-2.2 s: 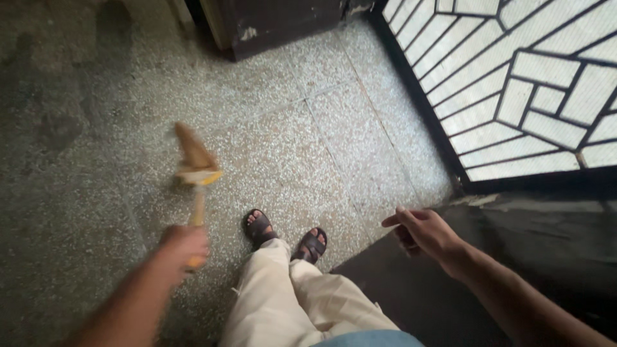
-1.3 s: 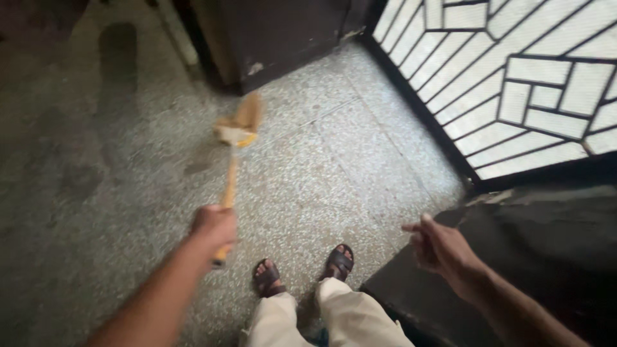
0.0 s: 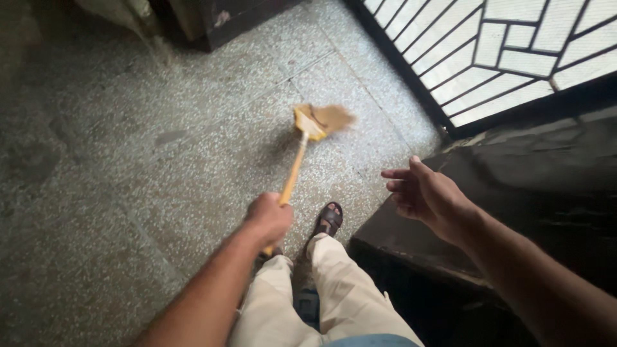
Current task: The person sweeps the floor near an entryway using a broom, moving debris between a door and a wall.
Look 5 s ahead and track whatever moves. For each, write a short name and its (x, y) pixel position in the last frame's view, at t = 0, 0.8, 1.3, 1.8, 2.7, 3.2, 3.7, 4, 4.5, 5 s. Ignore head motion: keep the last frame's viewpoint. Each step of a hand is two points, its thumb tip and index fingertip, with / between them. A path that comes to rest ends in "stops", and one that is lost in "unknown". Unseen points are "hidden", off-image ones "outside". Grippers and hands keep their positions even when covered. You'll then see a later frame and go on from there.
straw broom with yellow handle: (302, 149) (148, 191) (267, 165) (261, 102) (348, 69) (340, 21) (266, 64) (320, 47) outside (312, 19)
left hand: (288, 205)/(284, 205) (153, 242)/(153, 247) (254, 217)/(252, 227) (239, 162)/(239, 171) (336, 100)/(335, 106) (320, 59)/(317, 69) (266, 85)/(268, 82) (314, 76)/(318, 75) (371, 32)/(372, 39) (315, 56)/(315, 57)
right hand: (413, 158)/(382, 177) (447, 127)/(399, 147) (492, 145)/(441, 150) (541, 163)/(488, 155) (531, 148)/(479, 147) (536, 141)/(482, 139) (537, 154)/(483, 150) (540, 158)/(486, 151) (538, 138)/(485, 132) (539, 127)/(489, 125)

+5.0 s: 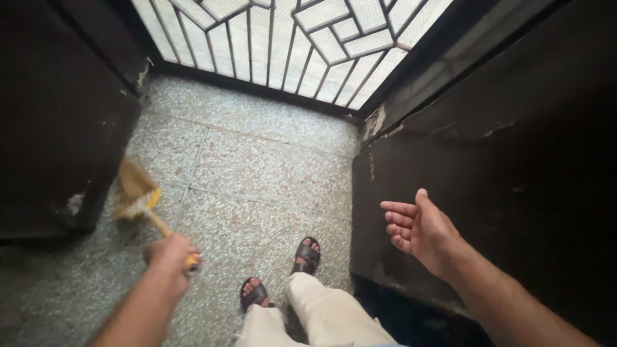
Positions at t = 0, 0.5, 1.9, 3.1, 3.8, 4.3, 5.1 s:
straw broom with yellow handle: (150, 215) (233, 151) (217, 112) (174, 108) (246, 157) (209, 163) (345, 162)
left hand: (184, 239)/(185, 241) (233, 184)/(236, 189) (211, 151)/(212, 158) (178, 169)/(182, 178) (238, 190)/(239, 195) (215, 202)/(220, 209) (330, 186)/(331, 188)
right hand: (422, 190)/(381, 207) (450, 152)/(411, 172) (425, 158)/(385, 175) (393, 159)/(355, 177) (454, 192)/(411, 209) (459, 196)/(416, 213) (469, 217)/(426, 233)

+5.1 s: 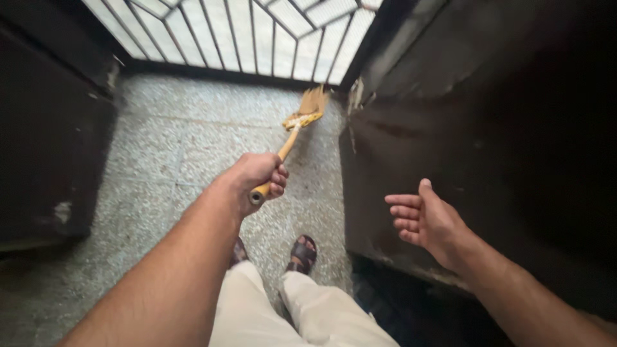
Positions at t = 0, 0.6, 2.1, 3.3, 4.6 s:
straw broom with yellow handle: (293, 137) (118, 188) (103, 232) (81, 226) (149, 261)
left hand: (282, 164)/(281, 166) (130, 219)/(131, 222) (132, 247)/(133, 243) (129, 237)/(130, 236) (179, 264)/(178, 260)
right hand: (427, 180)/(386, 202) (394, 185)/(354, 206) (388, 227)/(346, 243) (377, 228)/(338, 245) (409, 220)/(373, 242)

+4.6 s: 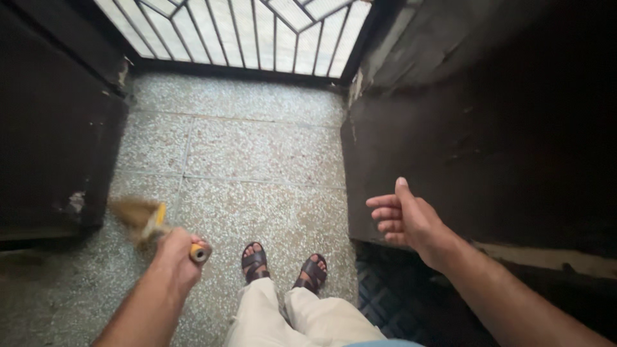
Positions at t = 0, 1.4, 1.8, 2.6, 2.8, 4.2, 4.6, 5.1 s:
straw broom with yellow handle: (159, 231) (244, 171) (189, 114) (176, 286) (184, 278) (211, 206) (206, 114) (215, 182)
left hand: (187, 236)/(186, 232) (173, 153)/(157, 159) (143, 117)/(132, 125) (141, 249)/(123, 248) (152, 254)/(130, 253) (162, 182)/(147, 178) (158, 99)/(140, 100) (153, 118)/(150, 121)
right hand: (401, 181)/(369, 206) (355, 212)/(318, 208) (292, 289)/(260, 267) outside outside outside/(190, 339) outside/(200, 333) (216, 338)/(202, 299)

